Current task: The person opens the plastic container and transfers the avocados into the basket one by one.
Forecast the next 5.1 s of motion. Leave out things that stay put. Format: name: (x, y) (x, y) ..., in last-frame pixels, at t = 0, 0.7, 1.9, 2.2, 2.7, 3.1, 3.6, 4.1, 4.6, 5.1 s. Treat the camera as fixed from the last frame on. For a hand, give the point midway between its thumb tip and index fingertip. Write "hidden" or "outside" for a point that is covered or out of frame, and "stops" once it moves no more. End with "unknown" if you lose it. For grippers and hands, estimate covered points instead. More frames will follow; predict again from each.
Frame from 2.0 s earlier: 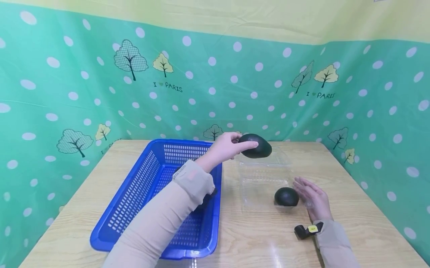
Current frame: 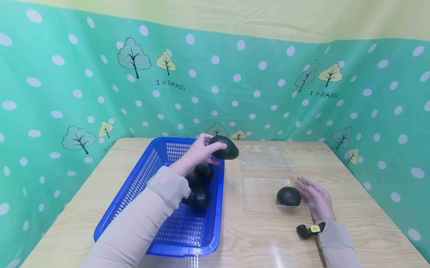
dark green avocado: (223, 147) (214, 147) (193, 152) (189, 154) (181, 157) (178, 160) (172, 163) (169, 166) (169, 170) (169, 171)
left hand: (217, 143) (209, 141) (192, 147) (186, 148) (177, 147) (174, 149) (168, 151) (165, 155) (167, 162) (169, 165)

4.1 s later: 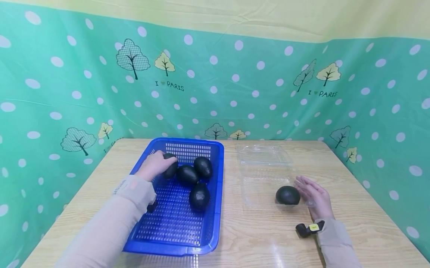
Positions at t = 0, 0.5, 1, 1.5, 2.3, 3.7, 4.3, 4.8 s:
left hand: (165, 155) (166, 162) (168, 165) (169, 167) (170, 168) (178, 160) (188, 149) (197, 145)

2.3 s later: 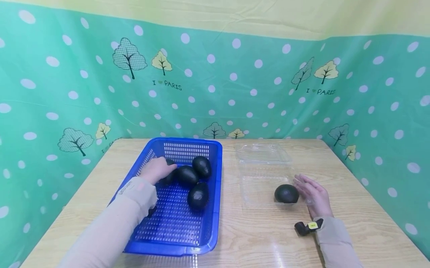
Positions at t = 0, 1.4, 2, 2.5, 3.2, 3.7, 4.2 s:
left hand: (168, 168) (176, 160) (186, 148) (195, 144) (205, 143) (217, 143) (228, 145)

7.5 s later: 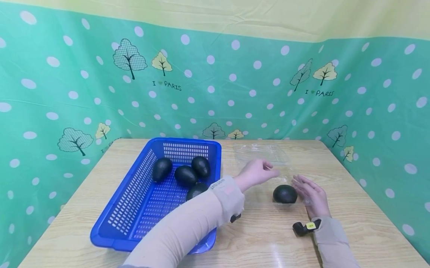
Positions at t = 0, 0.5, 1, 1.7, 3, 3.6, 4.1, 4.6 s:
left hand: (276, 171) (279, 175) (280, 182) (283, 192) (286, 199) (286, 199) (287, 196) (290, 192)

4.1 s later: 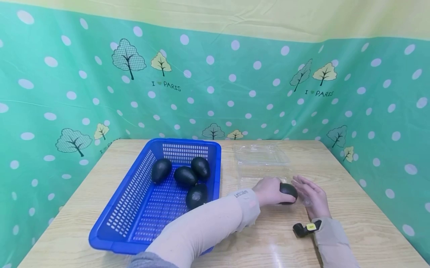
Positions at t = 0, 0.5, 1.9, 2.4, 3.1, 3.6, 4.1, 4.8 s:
dark green avocado: (286, 194) (288, 189) (285, 171) (279, 158) (265, 148) (250, 144) (244, 145) (234, 146)
left hand: (287, 197) (290, 192) (285, 170) (279, 156) (263, 146) (249, 142) (243, 143) (232, 143)

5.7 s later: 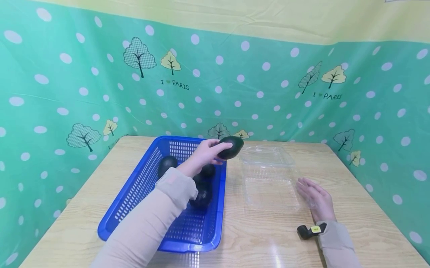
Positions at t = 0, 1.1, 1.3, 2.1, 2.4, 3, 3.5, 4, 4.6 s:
dark green avocado: (229, 147) (217, 152) (215, 153) (208, 157) (205, 159) (202, 162) (194, 170) (189, 180) (185, 184)
left hand: (228, 146) (215, 151) (213, 152) (204, 156) (201, 157) (199, 162) (190, 168) (185, 183) (180, 189)

